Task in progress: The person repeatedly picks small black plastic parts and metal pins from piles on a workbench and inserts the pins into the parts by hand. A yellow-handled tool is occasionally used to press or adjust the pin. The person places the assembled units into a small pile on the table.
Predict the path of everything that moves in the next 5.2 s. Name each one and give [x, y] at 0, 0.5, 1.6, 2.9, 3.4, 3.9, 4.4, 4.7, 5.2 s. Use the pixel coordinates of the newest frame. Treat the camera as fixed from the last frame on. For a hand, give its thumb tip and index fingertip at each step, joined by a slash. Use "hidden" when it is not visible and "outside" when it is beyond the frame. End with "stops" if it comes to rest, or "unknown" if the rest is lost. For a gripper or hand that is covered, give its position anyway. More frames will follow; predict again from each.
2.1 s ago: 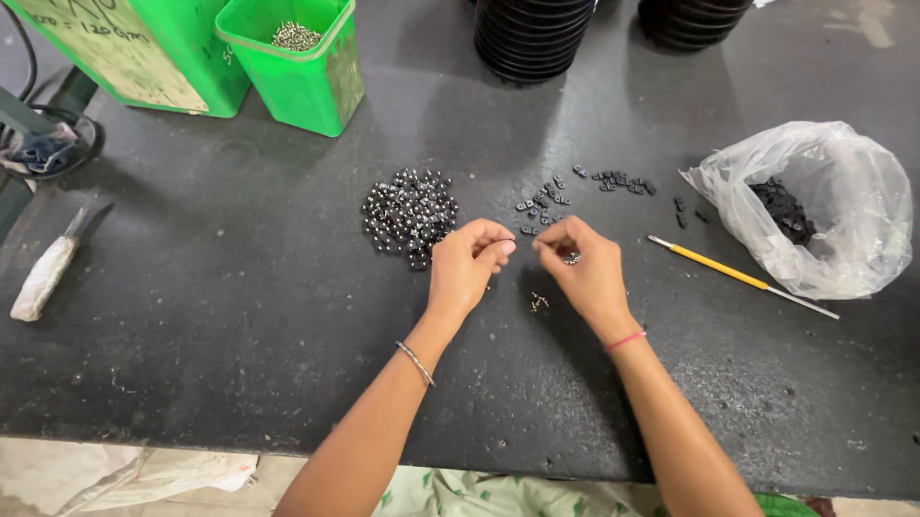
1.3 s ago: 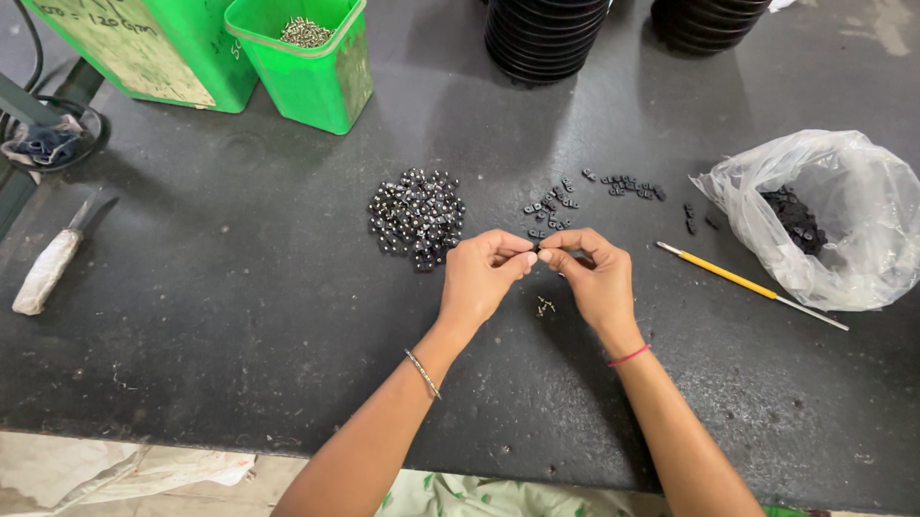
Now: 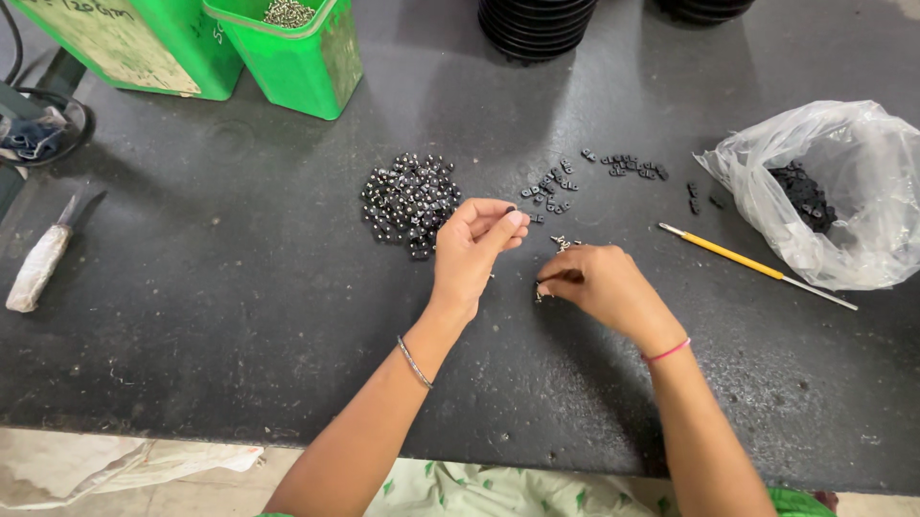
small black plastic part: [512, 210] [537, 228] [548, 245] hidden hidden hidden hidden hidden hidden
left hand: [514, 218]/[514, 212] [535, 237]/[536, 226] [545, 253]/[542, 248] [440, 199]/[425, 185] [460, 270]/[464, 255] [460, 248]/[466, 242] outside [489, 149]/[497, 134] [500, 184]/[496, 180]
right hand: [546, 288]/[544, 278] [550, 274]/[554, 265] [558, 249]/[556, 235] [583, 204]/[580, 199] [600, 189]/[597, 183] [597, 190]/[595, 183] [605, 196]/[604, 190] [603, 203]/[601, 196] [582, 228]/[580, 216]

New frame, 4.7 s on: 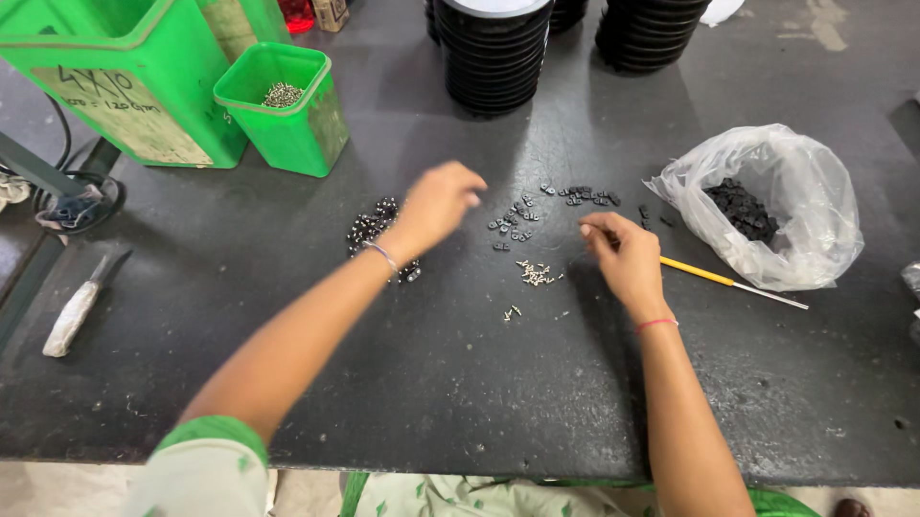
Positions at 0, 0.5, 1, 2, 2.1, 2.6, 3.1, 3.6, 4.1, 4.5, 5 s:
small black plastic part: hidden hidden hidden hidden hidden hidden [502, 260] [504, 263] [528, 253] [526, 256] [523, 259]
small pile of metal pins: [536, 273] [536, 273] hidden hidden hidden [571, 281] [567, 272] stops
left hand: [483, 192]/[489, 180] [497, 220]/[493, 218] [473, 245]/[478, 246] [498, 254]/[498, 256] [495, 256]/[496, 257] [497, 259]/[499, 260] [496, 264]/[501, 254] [500, 267]/[502, 257] [519, 262]/[520, 250] [521, 257]/[521, 260] [514, 264]/[520, 253]
right hand: [587, 229]/[586, 224] [572, 253]/[569, 243] [498, 325]/[501, 288] [529, 346]/[533, 289] [524, 350]/[530, 297] [557, 296]/[561, 287] [543, 325]/[531, 309] [536, 318]/[531, 311] [527, 286]/[518, 271] [385, 201]/[376, 186] [609, 224]/[607, 213]

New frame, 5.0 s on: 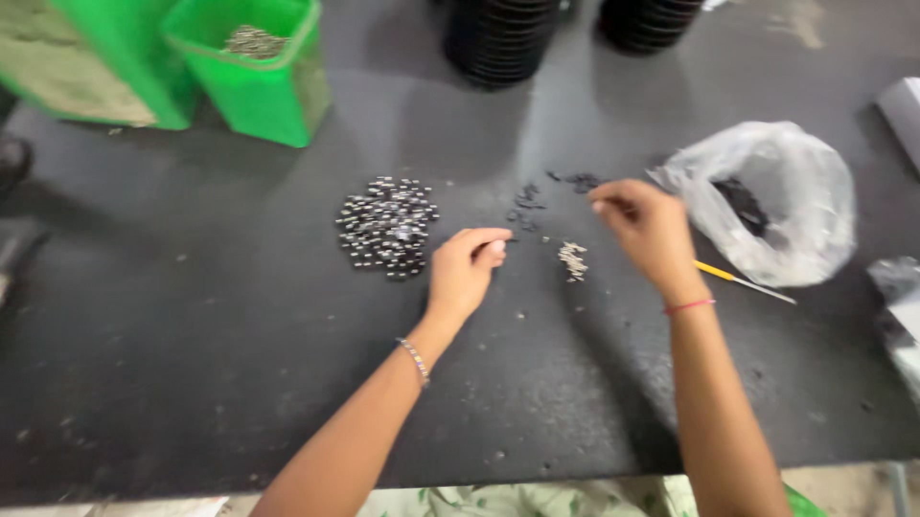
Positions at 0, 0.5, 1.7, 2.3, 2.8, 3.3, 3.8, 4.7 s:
small black plastic part: [510, 238] [499, 244] [504, 246] [517, 255] [513, 256] [514, 260] [490, 234] [429, 236]
left hand: [500, 243]/[507, 232] [489, 255]/[492, 242] [496, 256]/[494, 243] [511, 260]/[510, 253] [507, 262]/[507, 256] [508, 264]/[509, 258] [490, 239]/[497, 231] [437, 231]/[432, 230]
right hand: [600, 205]/[599, 193] [578, 260]/[575, 245] [555, 247]/[557, 241] [528, 264]/[532, 255] [524, 264]/[527, 254] [524, 268]/[520, 254] [558, 245]/[563, 231] [515, 242]/[518, 232]

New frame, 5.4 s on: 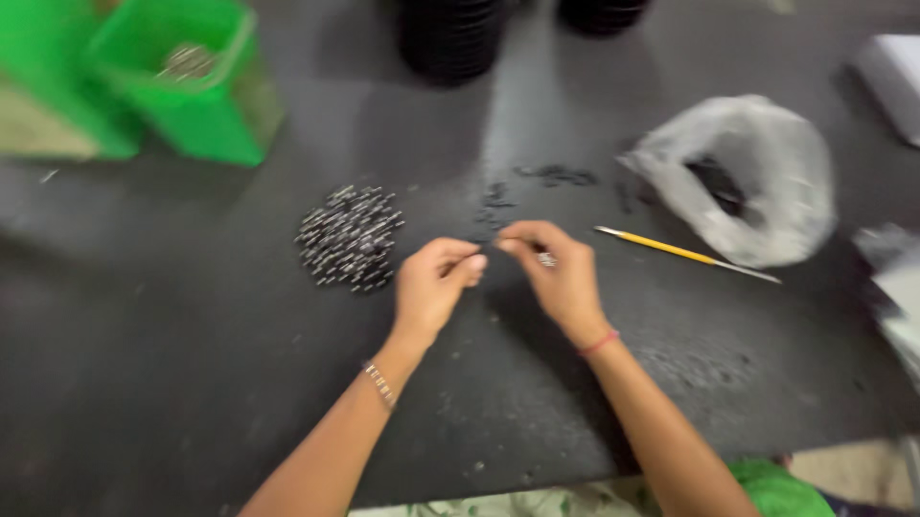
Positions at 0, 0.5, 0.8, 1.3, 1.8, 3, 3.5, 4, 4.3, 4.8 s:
small black plastic part: [482, 238] [482, 238] [482, 238] [482, 238] [482, 238] [487, 247] [495, 249] [497, 253] [498, 252] [472, 237]
left hand: [479, 261]/[476, 252] [494, 258]/[489, 255] [494, 262]/[488, 259] [474, 248]/[470, 243] [444, 248]/[463, 217] [484, 254]/[483, 239] [488, 254]/[491, 242] [493, 258]/[496, 245] [494, 258]/[494, 249] [462, 243]/[464, 235]
right hand: [508, 245]/[508, 235] [507, 254]/[509, 246] [507, 258]/[506, 244] [514, 255]/[510, 234] [560, 219]/[561, 207] [503, 252]/[507, 241] [509, 253]/[513, 248] [511, 251]/[508, 242] [512, 251]/[507, 246] [557, 227]/[558, 210]

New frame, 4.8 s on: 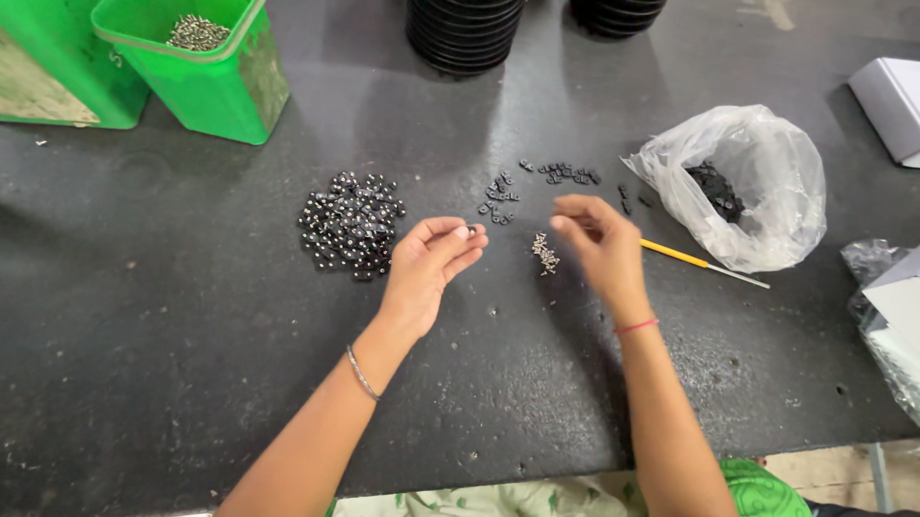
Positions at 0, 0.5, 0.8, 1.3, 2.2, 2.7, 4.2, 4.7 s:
small black plastic part: [471, 230] [468, 227] [472, 236] [487, 236] [495, 246] [493, 243] hidden hidden
small black plastic part: [500, 220] [500, 220] [500, 220] [500, 220] [500, 220] hidden [476, 244] [482, 246]
left hand: [460, 235]/[462, 228] [462, 234]/[470, 223] [470, 241]/[473, 234] [486, 243]/[483, 234] [493, 251]/[488, 250] [483, 244]/[478, 237] [470, 246]/[471, 244] [476, 251]/[479, 241]
right hand: [555, 224]/[557, 208] [547, 239]/[547, 228] [547, 234]/[550, 229] [501, 244]/[503, 234] [507, 249]/[499, 235] [516, 245]/[512, 223] [542, 240]/[540, 227] [545, 237]/[541, 227]

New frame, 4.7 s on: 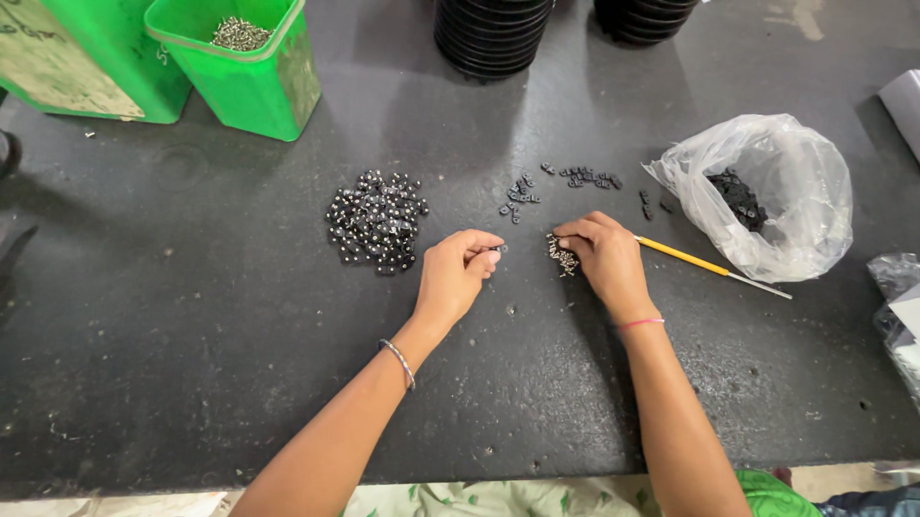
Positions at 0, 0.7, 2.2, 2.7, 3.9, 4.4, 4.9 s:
small black plastic part: [500, 248] [509, 246] [488, 231] [510, 241] hidden hidden hidden
small black plastic part: [515, 217] [515, 217] [515, 217] [515, 217] [515, 217] [508, 228] [501, 240]
left hand: [494, 253]/[497, 244] [502, 251]/[502, 246] [490, 238]/[501, 228] [505, 248]/[502, 243] [387, 205]/[386, 202] [499, 268]/[479, 258] [493, 277]/[479, 271]
right hand: [563, 241]/[559, 232] [519, 252]/[522, 242] [555, 245]/[556, 234] [526, 244]/[530, 236] [532, 227]/[527, 204] [546, 235]/[538, 219] [551, 241]/[545, 227]

